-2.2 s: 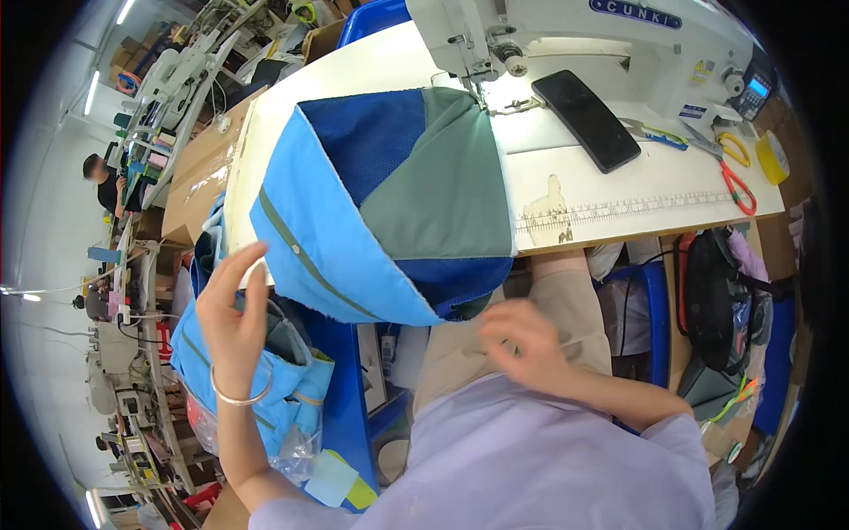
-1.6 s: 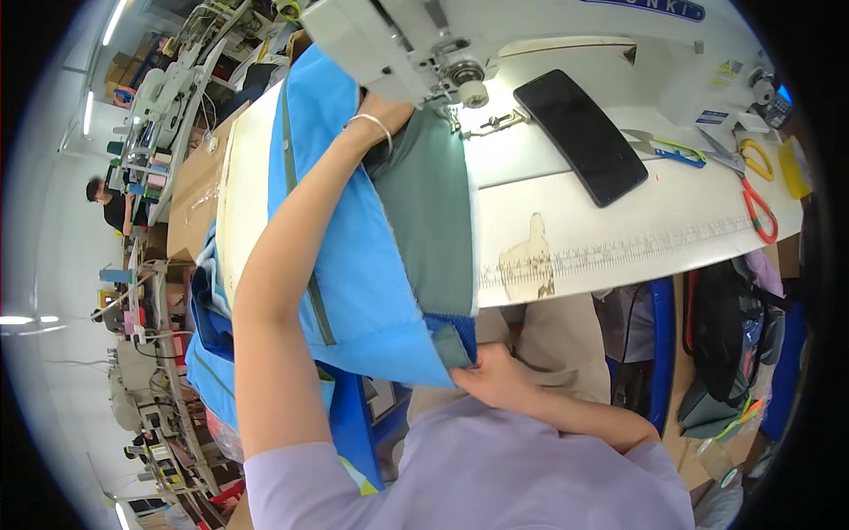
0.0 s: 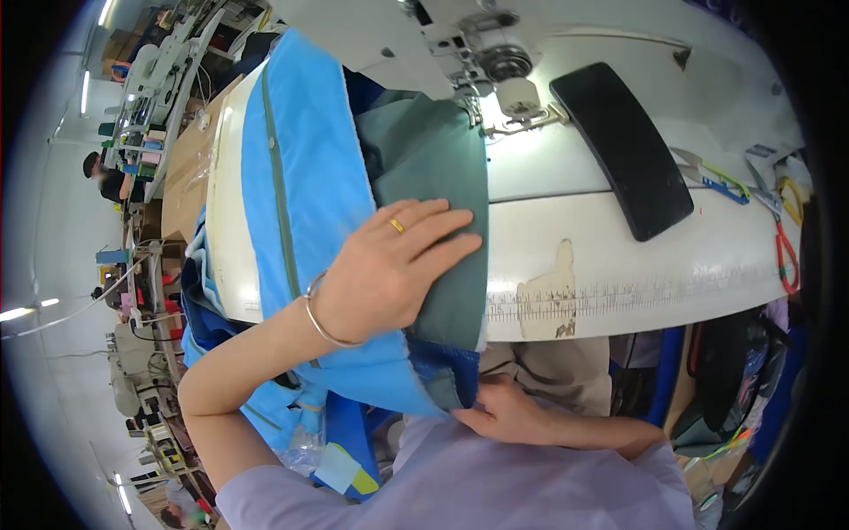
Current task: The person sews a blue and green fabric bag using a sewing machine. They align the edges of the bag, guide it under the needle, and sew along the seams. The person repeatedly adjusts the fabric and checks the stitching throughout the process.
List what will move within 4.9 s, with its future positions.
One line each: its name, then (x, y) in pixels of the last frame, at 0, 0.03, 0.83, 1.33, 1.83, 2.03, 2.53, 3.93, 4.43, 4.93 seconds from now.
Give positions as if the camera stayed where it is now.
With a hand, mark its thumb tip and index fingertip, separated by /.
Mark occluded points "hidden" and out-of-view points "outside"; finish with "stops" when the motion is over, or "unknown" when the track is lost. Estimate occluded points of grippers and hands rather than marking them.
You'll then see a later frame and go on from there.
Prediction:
blue and green fabric bag: (361, 212) (362, 214) (367, 231) (323, 225) (376, 282) (384, 286) (377, 307) (379, 335) (379, 354) (379, 298)
left hand: (422, 261)/(470, 237) (422, 263)/(471, 238) (407, 148)/(457, 135) (458, 436)/(491, 421) (170, 236)/(169, 207) (241, 304)/(270, 245) (434, 215)/(481, 190) (421, 247)/(482, 229) (439, 265)/(452, 208) (378, 217)/(416, 169)
right hand: (448, 412)/(456, 403) (450, 414)/(456, 405) (471, 370)/(469, 392) (330, 223)/(382, 229) (444, 441)/(436, 427) (435, 436)/(423, 425) (439, 472)/(428, 463) (445, 491)/(433, 481) (402, 498)/(387, 489) (474, 321)/(462, 277)

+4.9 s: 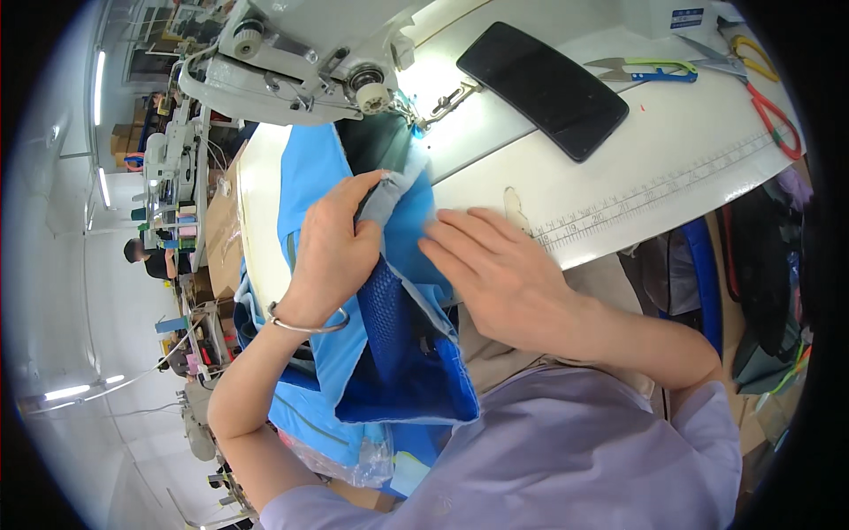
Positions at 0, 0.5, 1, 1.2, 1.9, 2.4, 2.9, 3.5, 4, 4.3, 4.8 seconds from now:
blue and green fabric bag: (371, 285) (343, 227) (350, 249) (352, 242) (384, 259) (381, 240) (368, 248) (350, 240) (371, 233) (373, 257) (351, 205)
left hand: (358, 222)/(379, 176) (402, 246)/(418, 191) (436, 241)/(443, 203) (440, 239)/(449, 200) (421, 182)/(438, 156) (418, 167)/(435, 143) (364, 170)/(389, 153) (409, 261)/(413, 215) (397, 222)/(368, 176) (355, 228)/(333, 175) (367, 259)/(399, 244)
right hand: (457, 287)/(434, 251) (486, 297)/(464, 259) (496, 298)/(483, 264) (504, 296)/(494, 266) (498, 247)/(484, 224) (505, 239)/(463, 201) (484, 295)/(454, 273) (496, 366)/(477, 349) (459, 397)/(448, 382) (456, 405)/(448, 390) (416, 415)/(407, 397)

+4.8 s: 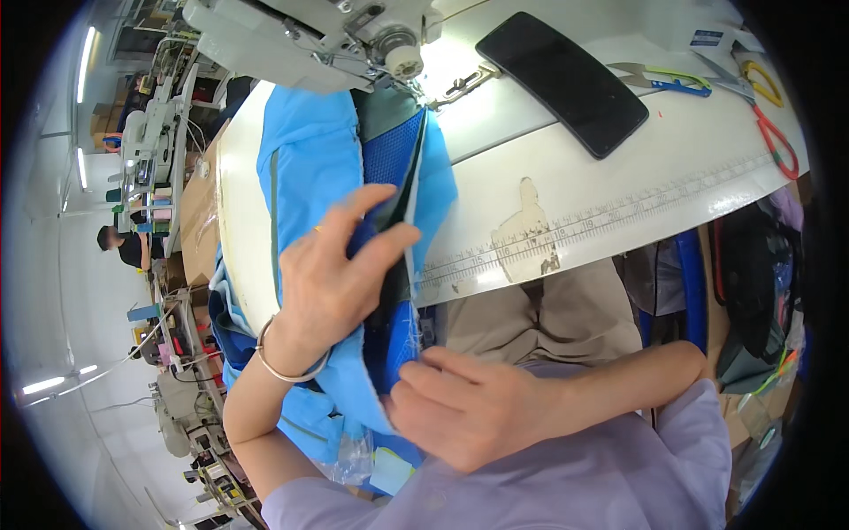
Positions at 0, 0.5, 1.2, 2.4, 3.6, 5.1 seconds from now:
blue and green fabric bag: (352, 185) (349, 199) (363, 214) (371, 224) (361, 218) (357, 181)
left hand: (365, 246)/(403, 231) (372, 255)/(395, 190) (396, 268)/(392, 229) (419, 289)/(435, 258) (438, 298)/(446, 265) (423, 242)/(433, 207)
right hand: (418, 417)/(409, 398) (439, 313)/(434, 276) (445, 325)/(443, 337) (451, 325)/(475, 335) (479, 357)/(465, 334) (485, 303)/(484, 287)

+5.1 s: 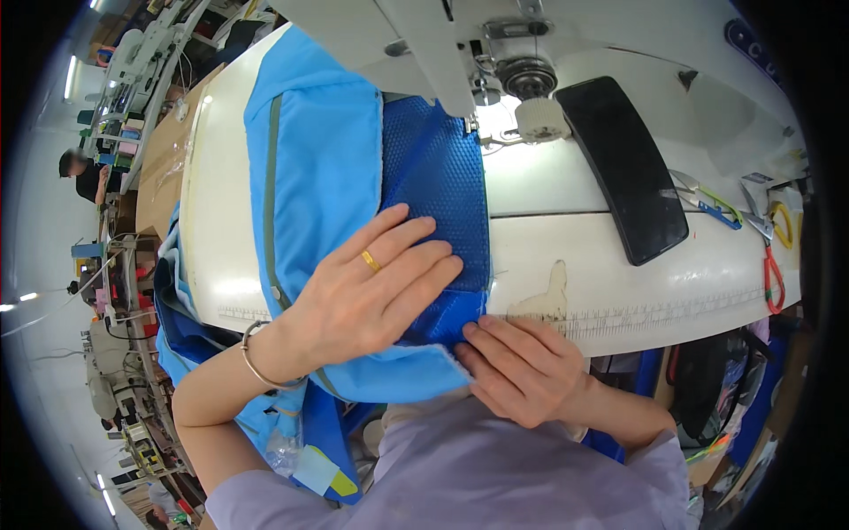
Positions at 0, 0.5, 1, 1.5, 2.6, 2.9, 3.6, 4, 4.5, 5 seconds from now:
blue and green fabric bag: (365, 199) (366, 201) (355, 166) (344, 109) (349, 125) (348, 127) (351, 136) (344, 121) (343, 115) (337, 103)
left hand: (422, 288)/(449, 259) (440, 299)/(471, 266) (448, 262)/(467, 232) (453, 181)/(469, 154) (428, 190)/(461, 166) (432, 183)/(461, 159) (440, 201)/(469, 177) (446, 165)/(468, 147) (440, 158)/(463, 153) (439, 149)/(456, 145)
right hand: (472, 365)/(474, 349) (478, 366)/(476, 349) (483, 352)/(483, 321) (483, 285)/(478, 238) (486, 278)/(476, 248) (490, 279)/(477, 249) (498, 276)/(486, 250) (498, 253)/(488, 217) (495, 239)/(486, 200) (492, 225)/(482, 188)

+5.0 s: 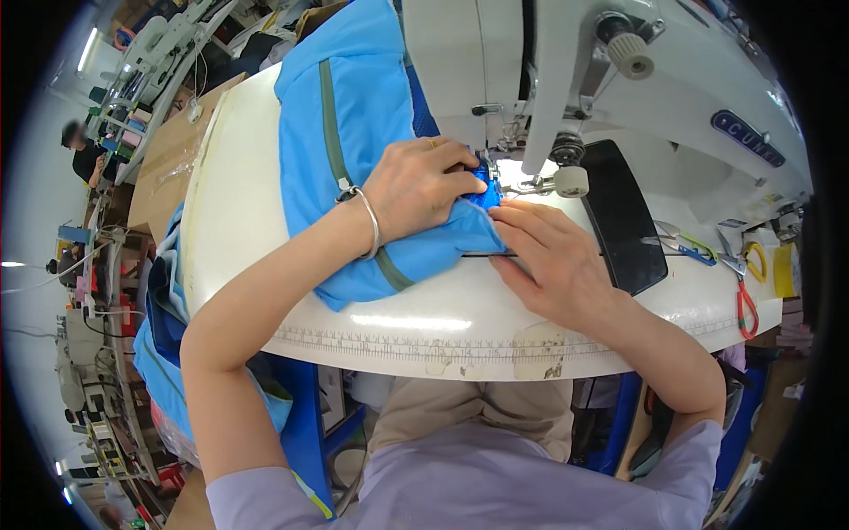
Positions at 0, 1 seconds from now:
blue and green fabric bag: (371, 132) (348, 203)
left hand: (457, 188)/(472, 186) (415, 271)/(433, 270)

